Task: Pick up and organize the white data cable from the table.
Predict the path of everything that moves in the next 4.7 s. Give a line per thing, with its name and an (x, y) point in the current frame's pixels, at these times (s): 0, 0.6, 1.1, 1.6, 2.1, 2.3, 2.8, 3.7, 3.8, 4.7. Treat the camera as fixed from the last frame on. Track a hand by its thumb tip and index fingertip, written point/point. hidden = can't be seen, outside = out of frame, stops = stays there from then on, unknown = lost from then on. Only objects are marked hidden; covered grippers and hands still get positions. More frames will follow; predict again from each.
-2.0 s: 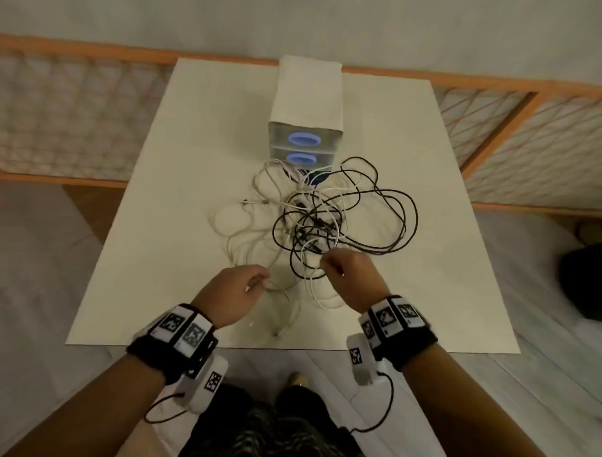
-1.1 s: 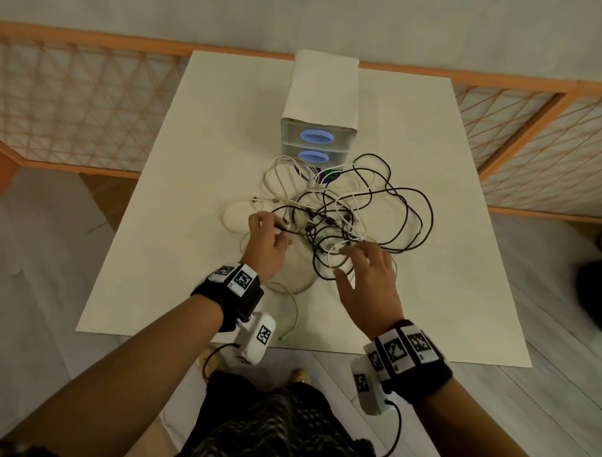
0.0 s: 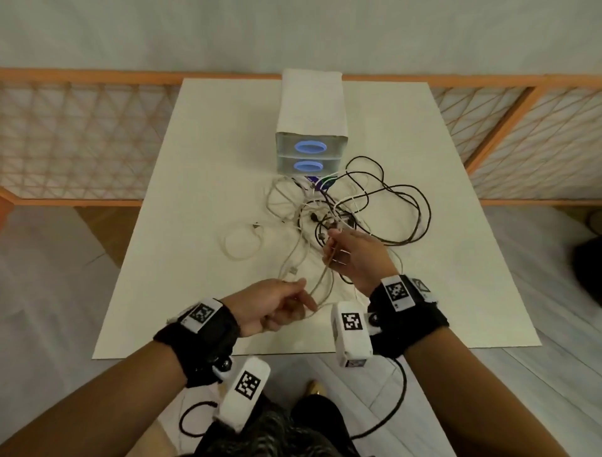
bunch of white data cables: (309, 273) (332, 282) (324, 290) (333, 275) (324, 260) (320, 270) (301, 271) (299, 272) (305, 272) (330, 267)
left hand: (303, 279)/(313, 305) (332, 247)/(349, 269) (307, 234)/(329, 237) (338, 220)/(357, 223) (325, 194)/(338, 195) (322, 220)/(334, 223) (301, 206)/(313, 208) (300, 243)/(312, 246) (302, 249)/(313, 255) (323, 234)/(342, 237)
right hand: (332, 232)/(328, 234) (364, 279)/(352, 289) (350, 314)/(345, 328) (351, 256)/(340, 261) (349, 279)/(353, 263) (336, 274)/(341, 258) (306, 362)/(299, 347) (322, 278)/(323, 271) (331, 248)/(334, 248) (363, 288)/(355, 291)

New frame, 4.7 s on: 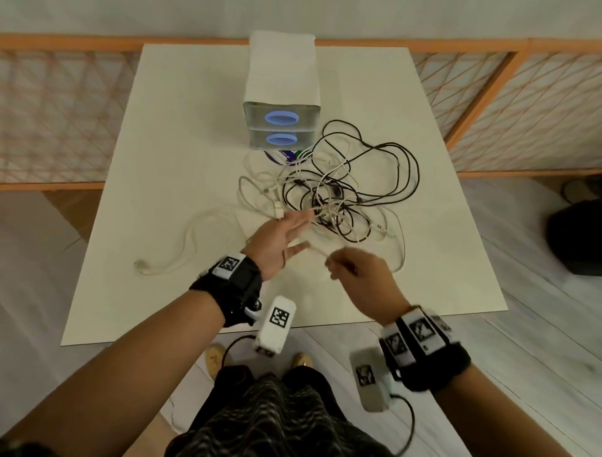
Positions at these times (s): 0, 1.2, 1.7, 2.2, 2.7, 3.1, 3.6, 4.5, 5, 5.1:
bunch of white data cables: (301, 243) (291, 277) (309, 280) (311, 277) (318, 301) (286, 264) (278, 246) (270, 235) (258, 248) (266, 258)
left hand: (294, 210)/(314, 212) (298, 230)/(306, 256) (268, 214)/(300, 228) (306, 231)/(324, 238) (320, 315)/(319, 326) (282, 240)/(299, 249) (273, 203)/(270, 196) (259, 174)/(271, 195) (220, 154)/(245, 193) (240, 153)/(255, 196)
right hand: (334, 263)/(326, 266) (289, 313)/(290, 287) (314, 283)/(307, 298) (310, 295)/(304, 301) (337, 252)/(325, 263) (293, 276)/(279, 279) (313, 291)/(309, 267) (294, 221)/(278, 222) (336, 274)/(316, 269) (334, 327)/(322, 329)

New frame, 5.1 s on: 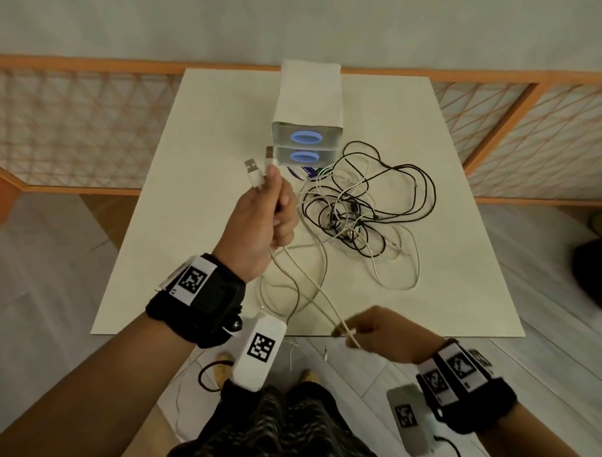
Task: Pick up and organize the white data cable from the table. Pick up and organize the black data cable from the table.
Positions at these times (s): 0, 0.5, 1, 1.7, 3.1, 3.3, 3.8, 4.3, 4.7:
bunch of white data cables: (287, 262) (329, 287) (305, 277) (284, 279) (337, 245) (339, 252) (324, 272) (332, 270) (333, 276)
left hand: (272, 165)/(282, 204) (337, 226)/(343, 239) (324, 189)/(319, 213) (300, 272)/(294, 291) (360, 219)/(353, 222) (352, 194)/(353, 213) (340, 266)/(327, 294) (338, 215)/(353, 218) (350, 272)/(355, 274)
right hand: (346, 335)/(334, 336) (317, 322)/(309, 314) (343, 409)/(336, 391) (341, 268)/(346, 236) (358, 207)/(356, 201) (378, 221)/(376, 229) (372, 226)/(363, 237) (337, 329)/(344, 351) (349, 255)/(339, 267)

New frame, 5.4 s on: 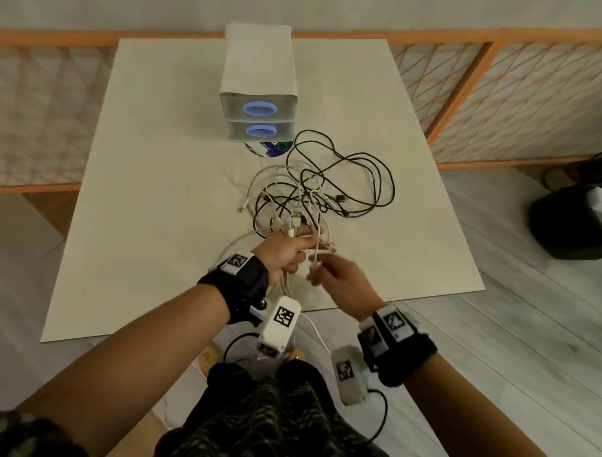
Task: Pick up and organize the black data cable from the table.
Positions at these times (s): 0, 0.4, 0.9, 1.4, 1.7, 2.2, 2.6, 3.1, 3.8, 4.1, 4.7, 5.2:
bunch of white data cables: (299, 254) (281, 234) (285, 244) (284, 245) (287, 250) (289, 255) (282, 233) (276, 233) (249, 246) (253, 281) (240, 274) (277, 251)
black data cable: (331, 184) (331, 184) (331, 184) (331, 184) (331, 184) (331, 184) (331, 184) (331, 184) (331, 184) (331, 184) (301, 204) (295, 202)
left hand: (317, 234)/(323, 234) (270, 188)/(276, 190) (277, 200)/(294, 211) (286, 206)/(296, 205) (298, 239)/(307, 241) (298, 239)/(305, 237) (277, 194)/(290, 193) (285, 194)/(297, 210) (243, 193)/(255, 214) (253, 237)/(245, 237) (259, 240)/(248, 261) (308, 202)/(317, 196)
right hand: (316, 267)/(307, 268) (324, 310)/(314, 317) (323, 301)/(318, 313) (311, 290)/(301, 298) (299, 269)/(295, 259) (301, 267)/(297, 265) (337, 297)/(329, 306) (306, 217)/(294, 221) (348, 235)/(334, 233) (336, 339)/(329, 338) (314, 241)/(319, 236) (309, 195)/(305, 187)

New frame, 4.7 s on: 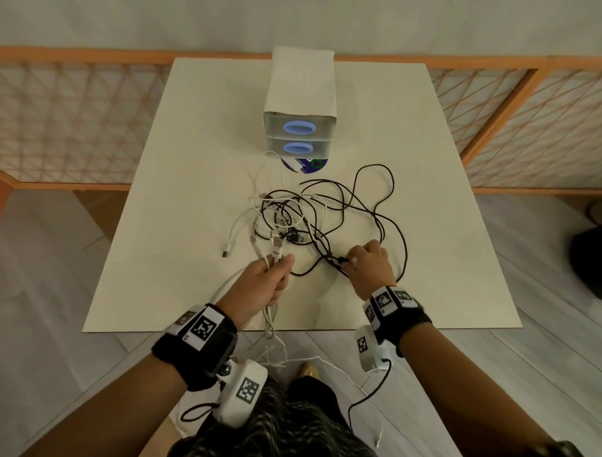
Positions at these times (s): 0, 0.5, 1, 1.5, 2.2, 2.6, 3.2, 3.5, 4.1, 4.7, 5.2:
bunch of white data cables: (273, 287) (311, 269) (303, 277) (281, 279) (275, 281) (272, 289) (290, 295) (294, 302) (305, 303) (306, 292) (292, 268)
black data cable: (339, 224) (344, 227) (354, 213) (339, 215) (350, 215) (341, 214) (347, 217) (345, 221) (344, 230) (351, 238) (335, 243)
left hand: (293, 256)/(281, 276) (345, 223)/(355, 218) (333, 232)/(318, 235) (320, 242)/(306, 253) (288, 225)/(301, 235) (288, 240)/(302, 252) (296, 226)/(312, 232) (307, 236)/(324, 244) (334, 253)/(336, 262) (327, 244)/(332, 243) (292, 218)/(302, 218)
right hand: (343, 260)/(348, 255) (348, 217)/(345, 209) (342, 225)/(334, 230) (340, 214)/(340, 218) (372, 247)/(368, 249) (368, 227)/(375, 217) (325, 259)/(314, 271) (322, 242)/(322, 239) (340, 259)/(330, 279) (359, 274)/(373, 252) (355, 311)/(352, 312)

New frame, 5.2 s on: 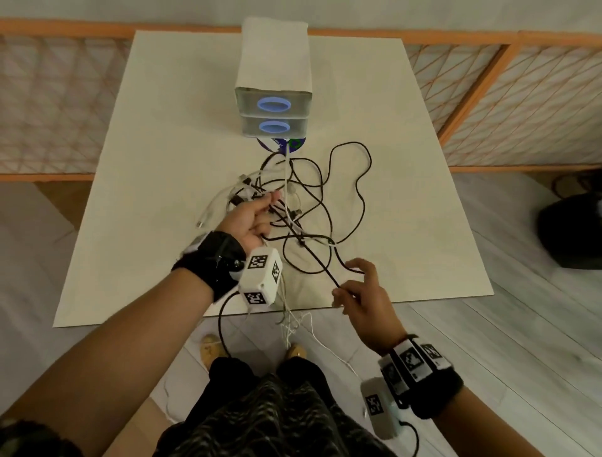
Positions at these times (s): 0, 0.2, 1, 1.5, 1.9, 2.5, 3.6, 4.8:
bunch of white data cables: (273, 250) (278, 257) (288, 258) (276, 241) (281, 247) (262, 234) (270, 256) (287, 254)
black data cable: (312, 219) (313, 220) (322, 222) (324, 219) (330, 212) (319, 204) (311, 212) (317, 232)
left hand: (270, 198)/(280, 198) (287, 209)/(295, 206) (297, 220)/(306, 218) (284, 198)/(294, 196) (315, 199)/(315, 212) (267, 165)/(270, 190) (278, 178)/(274, 195) (318, 204)/(326, 206)
right hand: (336, 288)/(333, 289) (341, 285)/(339, 273) (302, 261)/(301, 238) (350, 281)/(339, 292) (323, 228)/(311, 225) (362, 213)/(349, 215) (317, 230)/(295, 251) (317, 251)/(313, 262)

